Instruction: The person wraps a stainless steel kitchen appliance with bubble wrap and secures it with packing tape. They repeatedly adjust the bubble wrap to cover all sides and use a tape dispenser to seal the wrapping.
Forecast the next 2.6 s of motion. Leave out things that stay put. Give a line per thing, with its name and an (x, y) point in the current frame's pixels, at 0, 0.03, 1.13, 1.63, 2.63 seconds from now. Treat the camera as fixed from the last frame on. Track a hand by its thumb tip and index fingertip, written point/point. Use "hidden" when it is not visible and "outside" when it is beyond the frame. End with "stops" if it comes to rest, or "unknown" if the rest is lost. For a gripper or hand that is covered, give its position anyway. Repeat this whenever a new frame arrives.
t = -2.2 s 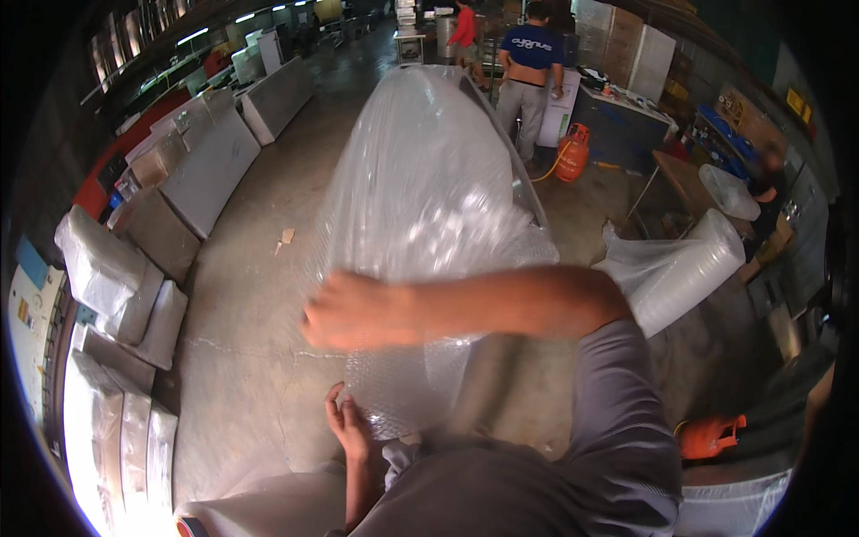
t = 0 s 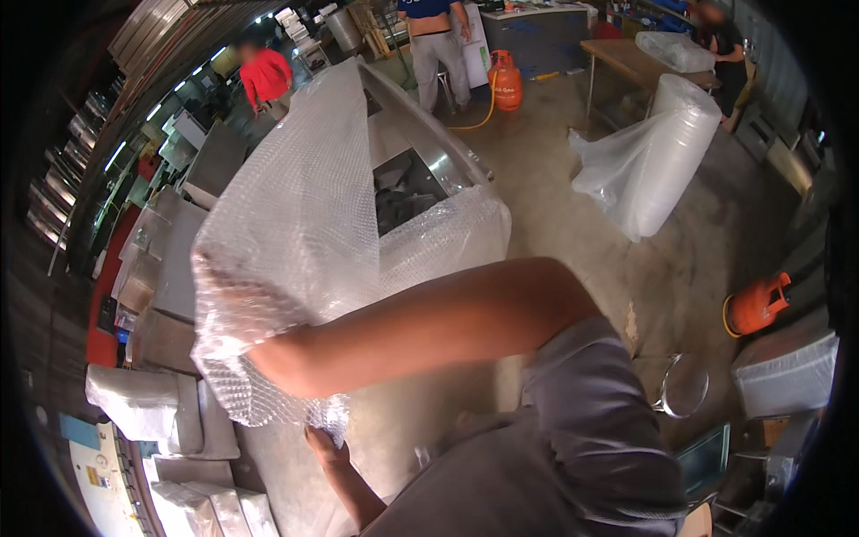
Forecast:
clear bubble wrap sheet: (298, 235) (300, 234) (374, 267) (373, 286) (356, 271)
left hand: (303, 419)/(311, 408) (299, 421)/(306, 410) (321, 402)/(334, 399) (304, 401)/(318, 400) (404, 371)/(380, 341)
right hand: (291, 360)/(259, 348) (305, 359)/(274, 348) (518, 327)/(492, 318) (518, 325)/(515, 319) (480, 355)/(491, 375)

